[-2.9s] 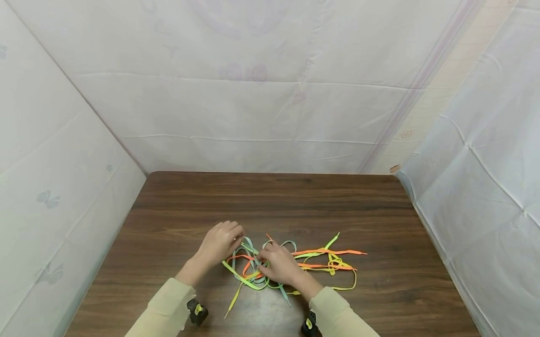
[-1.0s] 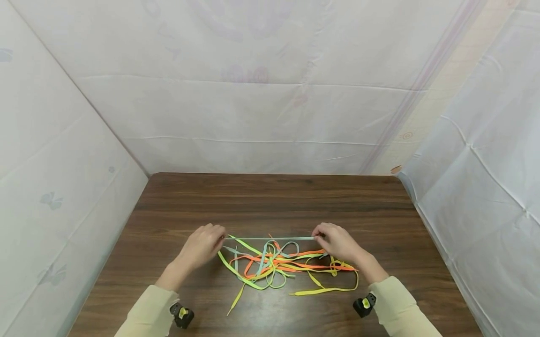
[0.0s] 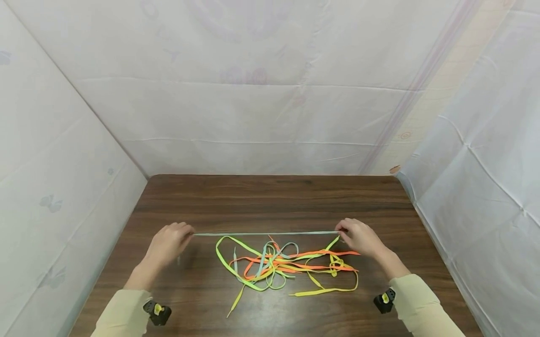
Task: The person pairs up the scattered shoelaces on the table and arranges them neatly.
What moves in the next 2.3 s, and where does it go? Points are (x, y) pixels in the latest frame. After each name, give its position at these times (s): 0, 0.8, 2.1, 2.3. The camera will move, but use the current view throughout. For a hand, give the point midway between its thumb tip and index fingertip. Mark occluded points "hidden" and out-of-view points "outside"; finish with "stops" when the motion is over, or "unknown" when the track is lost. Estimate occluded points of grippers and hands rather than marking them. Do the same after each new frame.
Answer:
light blue shoelace: (267, 233) (266, 233) (271, 220) (273, 216)
left hand: (185, 237) (167, 234) (166, 221) (168, 216)
right hand: (331, 234) (346, 233) (362, 220) (362, 215)

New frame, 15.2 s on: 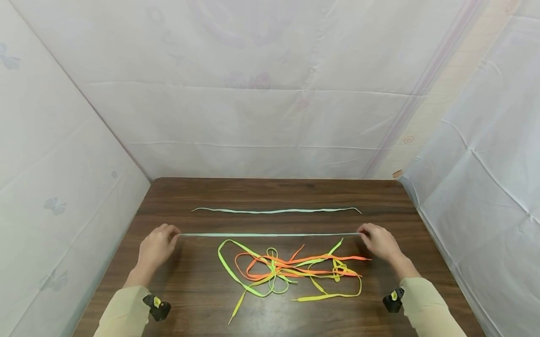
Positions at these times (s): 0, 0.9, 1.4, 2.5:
light blue shoelace: (269, 235) (273, 231) (275, 227) (277, 216)
left hand: (170, 237) (167, 233) (170, 230) (177, 212)
right hand: (353, 236) (363, 232) (363, 227) (359, 209)

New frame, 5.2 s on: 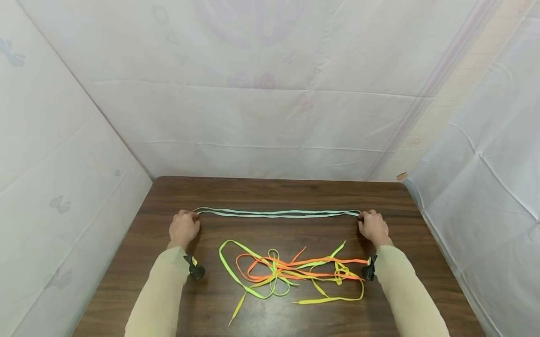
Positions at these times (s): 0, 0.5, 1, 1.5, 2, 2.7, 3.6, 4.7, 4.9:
yellow shoelace: (275, 271) (275, 271) (275, 271) (275, 271) (275, 271) (275, 270) (275, 270) (256, 274) (257, 273)

